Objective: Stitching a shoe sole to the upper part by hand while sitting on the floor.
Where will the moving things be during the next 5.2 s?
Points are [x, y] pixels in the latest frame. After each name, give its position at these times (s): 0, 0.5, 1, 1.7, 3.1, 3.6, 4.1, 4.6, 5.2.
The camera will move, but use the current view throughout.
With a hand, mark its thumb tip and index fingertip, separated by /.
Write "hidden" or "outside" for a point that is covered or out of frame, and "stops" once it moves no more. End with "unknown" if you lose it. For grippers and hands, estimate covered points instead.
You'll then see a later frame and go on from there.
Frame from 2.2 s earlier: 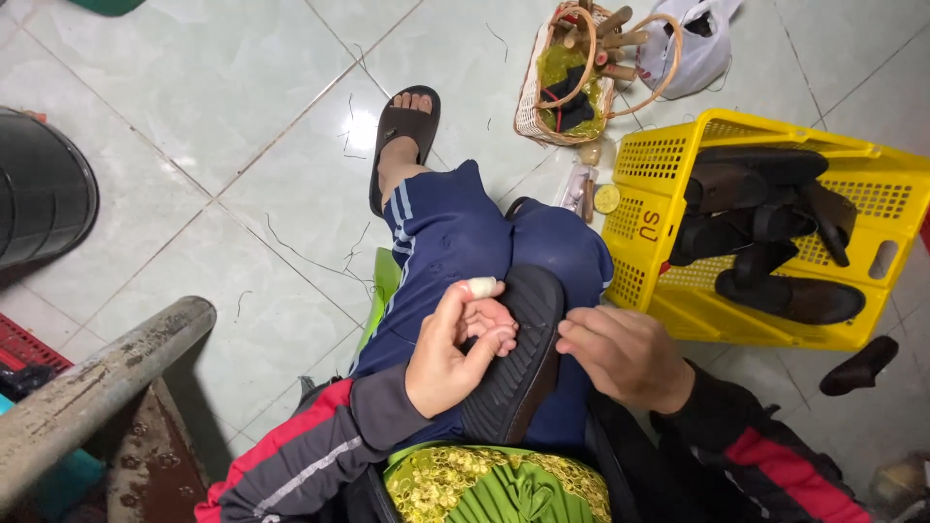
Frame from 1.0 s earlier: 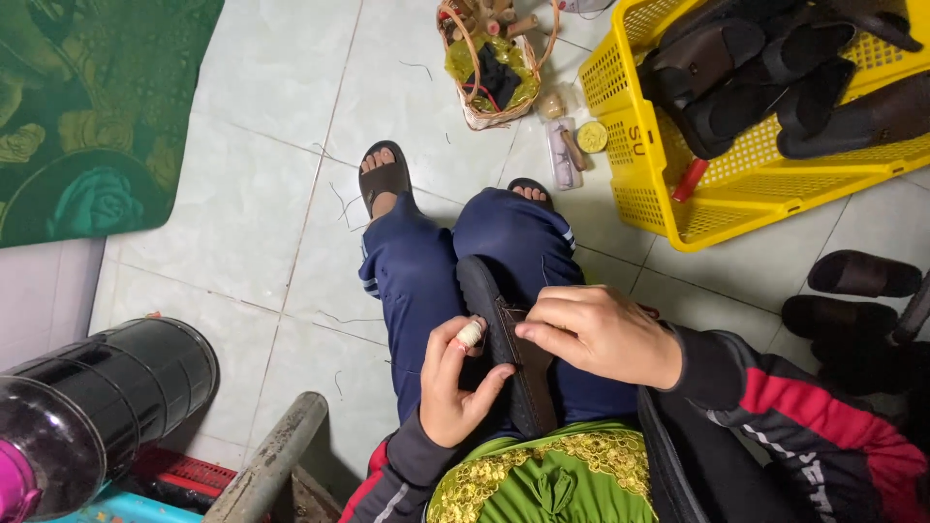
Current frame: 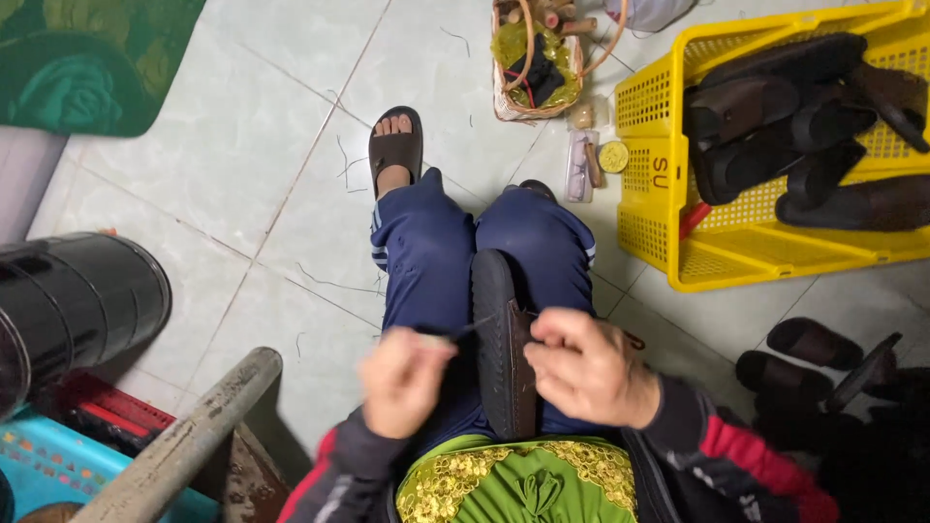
brown slide sandal with black sole: [503, 344] [488, 350] [484, 346] [514, 369] [472, 380] [480, 344] stops
red thread snips: [632, 341] [632, 341] [632, 341] [632, 341] [629, 346] [580, 334] [511, 318] [496, 296] [536, 315]
wooden-handled stitching awl: hidden hidden [563, 359] [676, 392] [633, 399] [576, 387] hidden hidden hidden
long needle with dark thread: [468, 330] hidden hidden hidden hidden [485, 353] [474, 326] [462, 305] [377, 364]
left hand: [429, 349]/[427, 350] [457, 342]/[452, 347] [485, 355]/[458, 309] [382, 319]/[368, 289] [458, 360]/[448, 345] [470, 348]/[462, 339] [475, 351]/[474, 338] [478, 346]/[474, 340] [351, 316]/[333, 337]
right hand: [537, 358]/[530, 348] [521, 382]/[505, 368] [542, 366]/[533, 356] [645, 381]/[643, 369] [642, 363]/[629, 330] [573, 348]/[554, 320] [505, 342]/[502, 298] [495, 308]/[498, 275] [528, 331]/[524, 292]

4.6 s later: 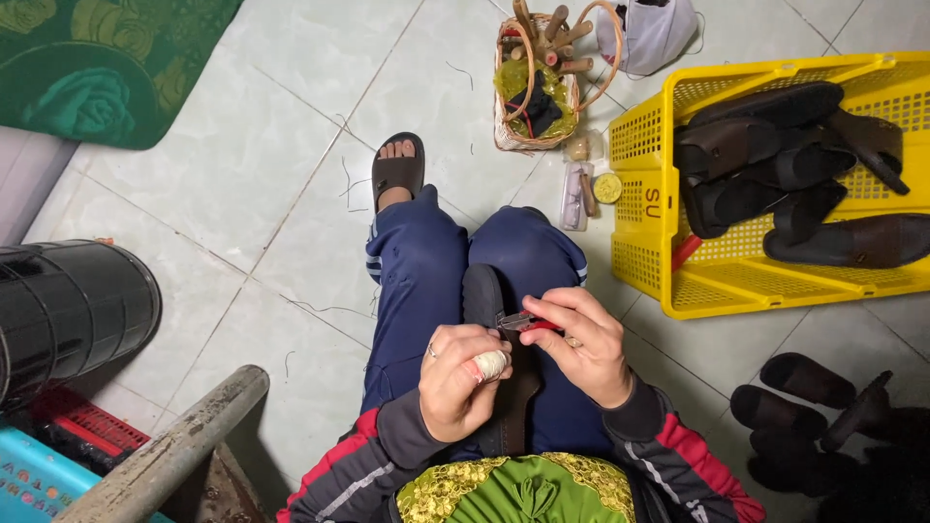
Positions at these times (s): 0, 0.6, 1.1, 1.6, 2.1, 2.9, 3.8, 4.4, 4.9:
brown slide sandal with black sole: [498, 363] [498, 363] [518, 384] [521, 401] [585, 373] outside [504, 364] outside outside
red thread snips: [526, 323] [567, 346] [536, 342] [554, 348] [750, 341] outside [712, 406] [867, 521] [630, 344]
wooden-handled stitching awl: hidden hidden [698, 343] hidden hidden hidden hidden [769, 486] hidden
long needle with dark thread: [497, 328] [411, 383] hidden hidden hidden hidden hidden hidden [428, 298]
left hand: [511, 369]/[508, 363] [389, 334]/[370, 354] [483, 413]/[475, 397] [459, 431]/[473, 417] [431, 398]/[447, 364] [512, 469]/[543, 442] [350, 267]/[350, 265] unknown
right hand: [524, 334]/[529, 302] [561, 357]/[560, 317] [550, 342]/[560, 321] [554, 349]/[565, 332] [673, 335]/[711, 304] outside/[857, 463] [665, 426]/[677, 375] [873, 516]/[870, 510] [619, 352]/[637, 327]

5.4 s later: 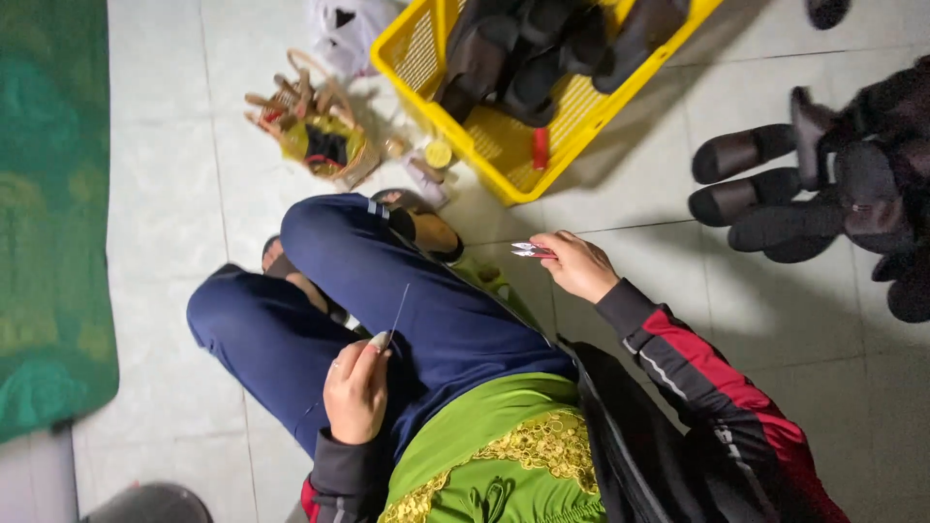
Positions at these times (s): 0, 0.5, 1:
red thread snips: [533, 251] [513, 264] hidden
right hand: [548, 263]/[537, 241] [525, 268]/[524, 260] [518, 267]/[515, 262]

